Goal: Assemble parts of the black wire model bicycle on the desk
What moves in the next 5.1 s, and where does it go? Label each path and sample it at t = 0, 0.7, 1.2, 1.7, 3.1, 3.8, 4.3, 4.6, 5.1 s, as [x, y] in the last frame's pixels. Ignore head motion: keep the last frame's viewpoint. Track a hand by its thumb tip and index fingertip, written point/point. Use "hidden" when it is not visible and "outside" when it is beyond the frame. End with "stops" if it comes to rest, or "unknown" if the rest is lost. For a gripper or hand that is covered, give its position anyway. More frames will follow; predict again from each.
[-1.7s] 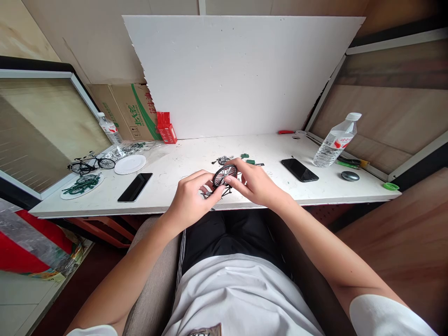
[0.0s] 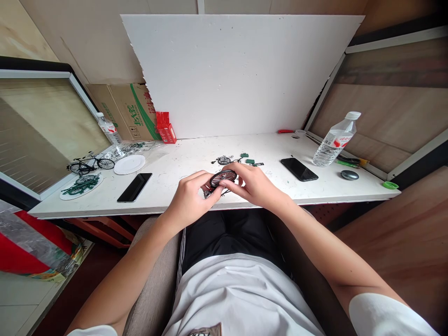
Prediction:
black wire model bicycle frame: [213, 191] [213, 191] [213, 192] [213, 192] [215, 195] [217, 197] [219, 199] stops

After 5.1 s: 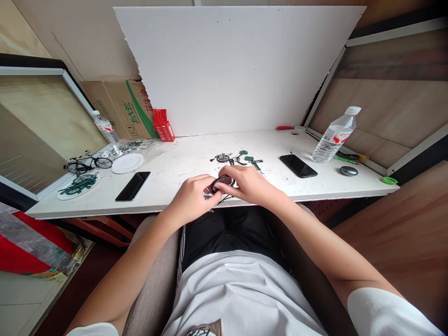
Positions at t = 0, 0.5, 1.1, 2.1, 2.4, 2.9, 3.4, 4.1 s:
black wire model bicycle frame: [220, 198] [221, 198] [222, 200] [196, 174] [196, 179] [206, 181] [208, 181] [219, 164]
black spoked model wheel: [223, 181] [223, 181] [220, 179] [201, 168] [200, 165] [209, 168] [216, 172] [219, 170]
left hand: [219, 190]/[214, 195] [219, 190]/[215, 195] [224, 187]/[221, 187] [204, 173]/[201, 172] [203, 170]/[199, 169] [210, 175]/[207, 172] [213, 181]/[215, 177] [211, 167]/[217, 181]
right hand: [217, 186]/[221, 181] [217, 186]/[221, 181] [217, 182]/[217, 172] [222, 261]/[208, 256] [195, 237]/[185, 225] [218, 177]/[216, 173] [220, 179]/[220, 161] [229, 171]/[223, 175]

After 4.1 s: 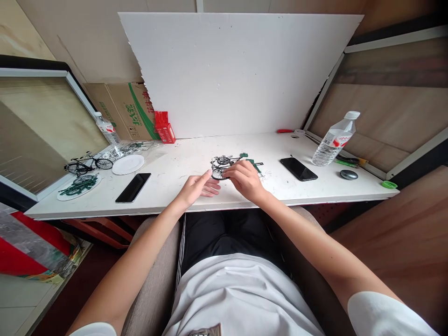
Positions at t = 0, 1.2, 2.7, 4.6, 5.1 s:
black wire model bicycle frame: [220, 166] [199, 162] [200, 163] [202, 163] [207, 165]
black spoked model wheel: [220, 173] [201, 179] [200, 179] [201, 180] [209, 180]
left hand: [212, 169]/[217, 183] [204, 174]/[202, 174] [205, 175]/[202, 175] [204, 176]/[202, 176] [212, 177]/[207, 176]
right hand: [229, 173]/[223, 177] [221, 179]/[221, 171] [222, 184]/[218, 182] unknown

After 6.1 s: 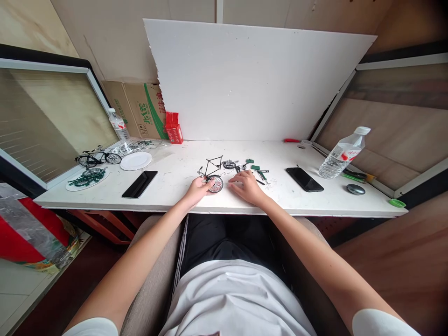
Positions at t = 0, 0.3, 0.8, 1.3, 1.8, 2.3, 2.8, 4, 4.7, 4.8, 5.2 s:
black wire model bicycle frame: [212, 166] [213, 166] [213, 166] [214, 167] [216, 169] [217, 169] [221, 175] [222, 174] [217, 167] stops
black spoked model wheel: [215, 184] [215, 184] [216, 184] [215, 184] [217, 185] [217, 186] [221, 193] [223, 191] [218, 185] stops
left hand: [217, 180]/[213, 179] [218, 180]/[214, 179] [218, 180]/[215, 179] [218, 180]/[215, 180] [219, 181]/[216, 180] [220, 182]/[217, 181] [224, 192]/[225, 187] [224, 190]/[221, 188] [221, 182]/[217, 181] stops
right hand: [231, 184]/[229, 182] [227, 186]/[226, 187] [232, 177]/[228, 179] [234, 174]/[235, 167] [229, 180]/[234, 172] [226, 183]/[229, 177] [230, 180]/[235, 173] [228, 179]/[227, 178] stops

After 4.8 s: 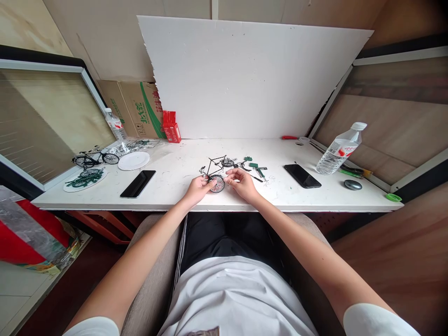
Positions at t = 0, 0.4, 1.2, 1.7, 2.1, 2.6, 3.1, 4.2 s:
right hand: [225, 179]/[227, 174] [225, 179]/[226, 175] [225, 180]/[226, 174] [225, 180]/[227, 171] [225, 180]/[226, 172] [224, 179]/[226, 176] [222, 181]/[229, 176] [234, 171]/[234, 173]

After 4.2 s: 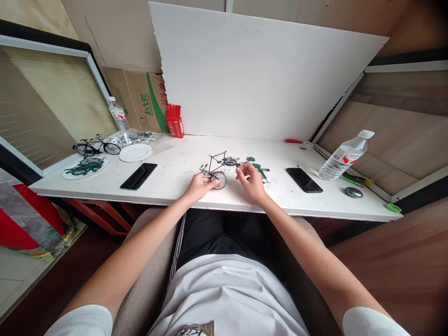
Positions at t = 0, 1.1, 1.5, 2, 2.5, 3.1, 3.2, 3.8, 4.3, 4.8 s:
right hand: [237, 170]/[237, 172] [234, 179]/[230, 181] [228, 180]/[226, 183] [226, 181]/[224, 184] [225, 181]/[224, 182] [224, 182]/[223, 182] [224, 182]/[223, 182] [224, 181]/[223, 181] [224, 183]/[223, 183] [224, 185]/[223, 186]

